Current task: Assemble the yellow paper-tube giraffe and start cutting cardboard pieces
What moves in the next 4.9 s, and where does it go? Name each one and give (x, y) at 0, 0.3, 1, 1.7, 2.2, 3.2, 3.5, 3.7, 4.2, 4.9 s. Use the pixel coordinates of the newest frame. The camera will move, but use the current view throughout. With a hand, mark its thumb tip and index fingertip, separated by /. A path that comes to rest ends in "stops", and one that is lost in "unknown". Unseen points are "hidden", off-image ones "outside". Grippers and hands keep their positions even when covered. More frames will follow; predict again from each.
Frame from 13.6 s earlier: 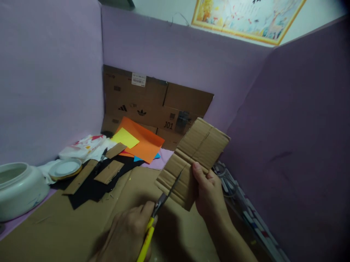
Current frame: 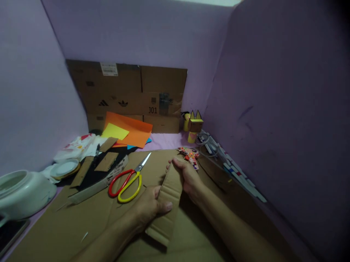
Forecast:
wide creased cardboard piece: (168, 200) (167, 187) (163, 182) (166, 181) (172, 173) (159, 154) (159, 154) (159, 154) (159, 154) (167, 157)
narrow creased cardboard strip: (101, 186) (101, 186) (105, 169) (155, 196) (152, 185) (131, 178) (131, 183) (129, 182) (144, 196) (148, 194)
small cardboard rectangle: (107, 162) (107, 162) (107, 162) (107, 162) (107, 162) (107, 162) (102, 163) (115, 149) (167, 196) (175, 165)
left hand: (177, 206)/(178, 195) (174, 193)/(175, 187) (109, 176)/(111, 177) (155, 186)/(149, 170) (147, 179)/(150, 177) (145, 197)/(142, 191) (139, 212)/(143, 195) (144, 203)/(143, 189) (141, 190)/(137, 196) (168, 164)/(170, 167)

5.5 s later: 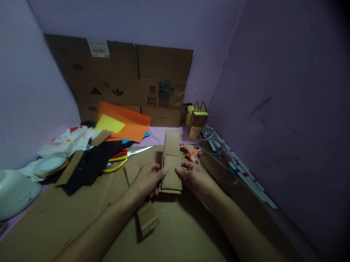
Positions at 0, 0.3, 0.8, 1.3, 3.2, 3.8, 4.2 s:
wide creased cardboard piece: (172, 153) (172, 159) (173, 158) (176, 157) (165, 157) stops
small cardboard rectangle: (172, 174) (170, 178) (170, 179) (172, 180) (169, 201) (174, 223) (174, 222)
short cardboard scrap: (101, 138) (101, 138) (101, 138) (101, 138) hidden (149, 200) (151, 199)
left hand: (167, 169)/(163, 172) (169, 172)/(169, 181) (173, 176)/(172, 177) (174, 177)/(173, 172) (119, 129)/(115, 118) (136, 204)/(155, 178) (147, 217)/(156, 183)
right hand: (172, 172)/(173, 167) (171, 178)/(173, 172) (171, 177)/(174, 169) (175, 173)/(173, 167) (168, 192)/(161, 186) (166, 204)/(169, 205) (172, 239)/(172, 205)

